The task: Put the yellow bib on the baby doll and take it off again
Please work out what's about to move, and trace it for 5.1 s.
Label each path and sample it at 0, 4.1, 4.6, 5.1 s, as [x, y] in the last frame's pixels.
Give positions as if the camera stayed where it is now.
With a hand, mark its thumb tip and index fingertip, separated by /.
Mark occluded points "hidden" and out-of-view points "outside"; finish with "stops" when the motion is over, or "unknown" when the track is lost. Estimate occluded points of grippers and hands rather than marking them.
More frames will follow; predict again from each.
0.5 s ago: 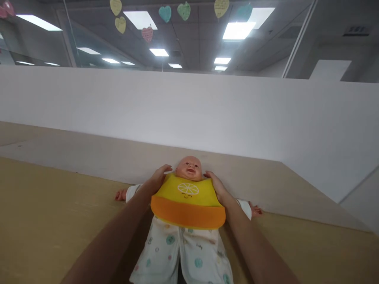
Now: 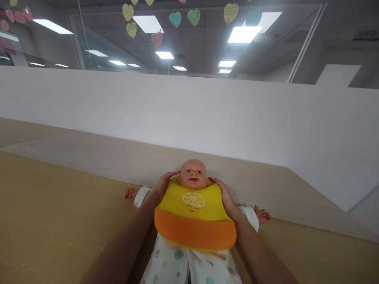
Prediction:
yellow bib with orange pocket: [194, 213] hidden hidden outside
left hand: [179, 174]/[186, 177] outside outside outside/[170, 278]
right hand: [214, 180]/[208, 178] outside outside unknown

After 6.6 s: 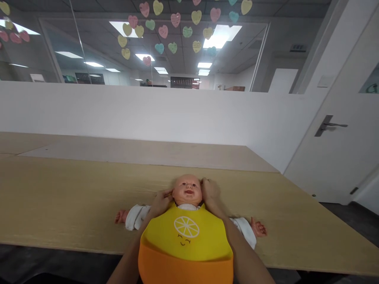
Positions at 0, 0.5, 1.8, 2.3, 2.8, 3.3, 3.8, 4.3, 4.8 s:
yellow bib with orange pocket: [186, 243] [188, 239] [185, 232] [272, 192] [255, 174] [262, 201] stops
right hand: [203, 186]/[202, 186] [208, 172]/[208, 170] [195, 172]/[198, 173] [272, 140]/[281, 138] [265, 140]/[271, 140] [289, 190]/[287, 189] unknown

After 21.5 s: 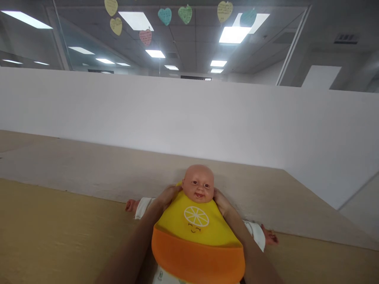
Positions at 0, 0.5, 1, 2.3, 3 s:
left hand: [185, 189]/[189, 189] [185, 189]/[187, 183] [184, 188]/[179, 174] [182, 183]/[181, 187] [183, 184]/[181, 188]

